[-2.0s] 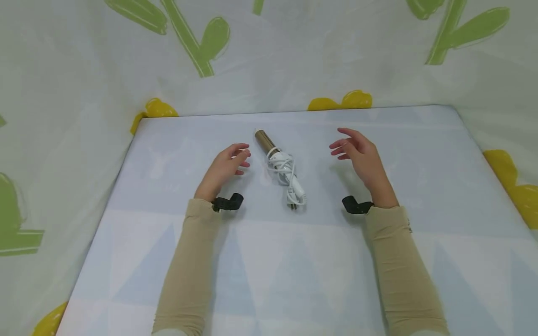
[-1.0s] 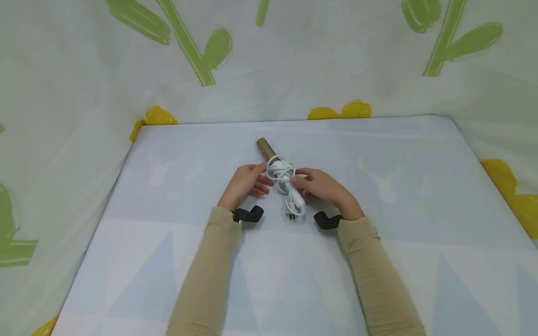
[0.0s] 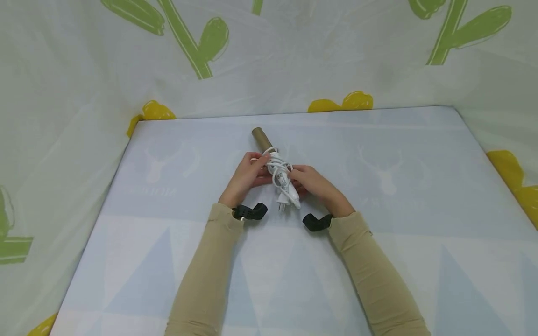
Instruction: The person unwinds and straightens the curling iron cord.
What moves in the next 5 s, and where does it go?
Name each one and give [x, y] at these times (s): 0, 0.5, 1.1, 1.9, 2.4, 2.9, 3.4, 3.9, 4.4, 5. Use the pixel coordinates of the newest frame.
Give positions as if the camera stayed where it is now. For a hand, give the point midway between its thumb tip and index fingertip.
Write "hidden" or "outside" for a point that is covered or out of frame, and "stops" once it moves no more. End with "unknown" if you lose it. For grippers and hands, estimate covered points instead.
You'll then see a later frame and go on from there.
white and gold curling iron with cord: [277, 166] [269, 166] [264, 161] [251, 158] [251, 158] [251, 159] [251, 159] [249, 158] [253, 160] [248, 153]
left hand: [264, 156] [263, 153] [253, 147] [240, 144] [240, 144] [241, 145] [242, 145] [241, 144] [242, 145] [236, 141]
right hand: [285, 177] [277, 176] [282, 165] [277, 174] [278, 181] [282, 174] [281, 176] [281, 174] [283, 177] [289, 172]

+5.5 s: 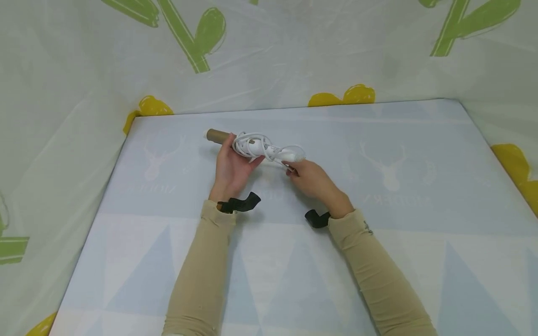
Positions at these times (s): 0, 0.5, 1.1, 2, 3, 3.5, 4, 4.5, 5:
white and gold curling iron with cord: [253, 146] [247, 146] [241, 144] [243, 148] [235, 140] [235, 141] [234, 144] [235, 150] [232, 152]
left hand: [236, 134] [230, 132] [226, 131] [233, 133] [219, 124] [218, 126] [218, 129] [222, 137] [215, 138]
right hand: [284, 171] [275, 175] [263, 184] [302, 143] [307, 156] [294, 172] [288, 180] [288, 189] [293, 177]

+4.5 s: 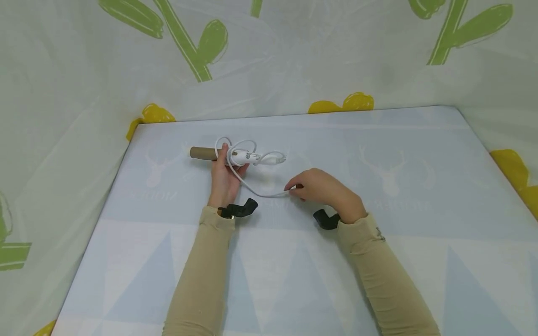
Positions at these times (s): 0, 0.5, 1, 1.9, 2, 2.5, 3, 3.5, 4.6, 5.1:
white and gold curling iron with cord: [236, 156] [233, 157] [237, 157] [243, 157] [244, 159] [245, 160] [241, 165] [240, 161] [268, 156] [263, 153]
left hand: [223, 143] [217, 144] [219, 141] [229, 143] [231, 144] [231, 146] [233, 146] [225, 145] [251, 134] [242, 134]
right hand: [289, 194] [294, 182] [299, 162] [352, 129] [354, 131] [367, 143] [358, 163] [349, 170] [270, 161] [265, 176]

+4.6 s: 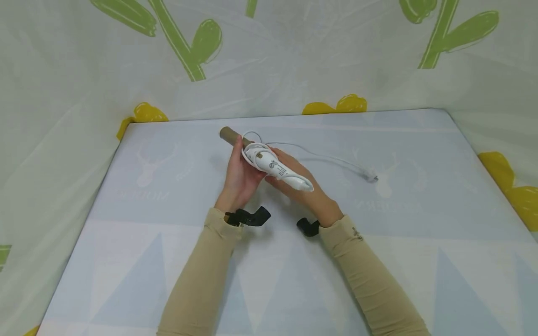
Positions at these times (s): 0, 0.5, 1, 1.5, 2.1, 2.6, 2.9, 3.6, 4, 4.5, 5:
white and gold curling iron with cord: [263, 159] [258, 157] [232, 148] [224, 151] [224, 149] [242, 144] [248, 146] [233, 139] [238, 139] [236, 139] [221, 139]
left hand: [246, 137] [238, 137] [209, 138] [200, 137] [198, 133] [221, 133] [230, 135] [213, 130] [217, 131] [216, 131] [200, 133]
right hand: [265, 164] [260, 179] [252, 185] [266, 175] [306, 140] [329, 129] [337, 126] [316, 152] [298, 171] [258, 187] [249, 185]

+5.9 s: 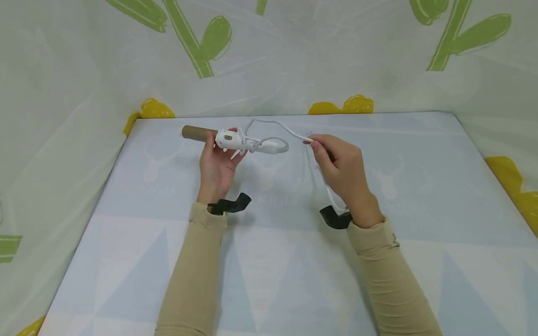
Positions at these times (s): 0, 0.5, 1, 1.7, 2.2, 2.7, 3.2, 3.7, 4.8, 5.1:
white and gold curling iron with cord: [233, 140] [235, 140] [234, 136] [242, 138] [247, 138] [256, 141] [248, 139] [244, 137] [239, 142] [240, 144]
left hand: [214, 130] [215, 130] [214, 131] [222, 129] [227, 129] [238, 132] [231, 130] [223, 129] stops
right hand: [309, 143] [329, 134] [324, 141] [296, 182] [277, 168] [276, 157] [284, 162] [282, 166] [290, 167] [309, 150]

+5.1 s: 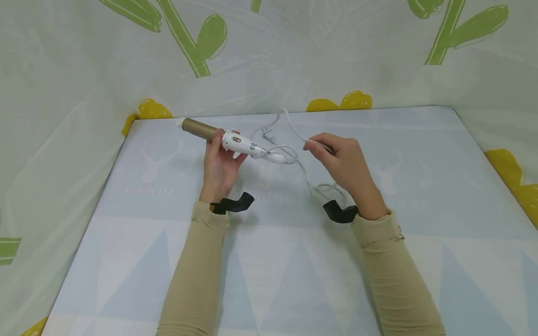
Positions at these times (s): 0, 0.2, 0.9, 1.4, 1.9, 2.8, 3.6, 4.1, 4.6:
white and gold curling iron with cord: [236, 143] [238, 143] [244, 144] [244, 140] [240, 137] [216, 137] [197, 145] [197, 150] [199, 154]
left hand: [218, 130] [220, 130] [228, 130] [225, 126] [220, 125] [194, 127] [179, 134] [178, 137] [184, 143]
right hand: [306, 147] [313, 141] [317, 137] [295, 168] [267, 183] [285, 173] [343, 135] [367, 135] [362, 144]

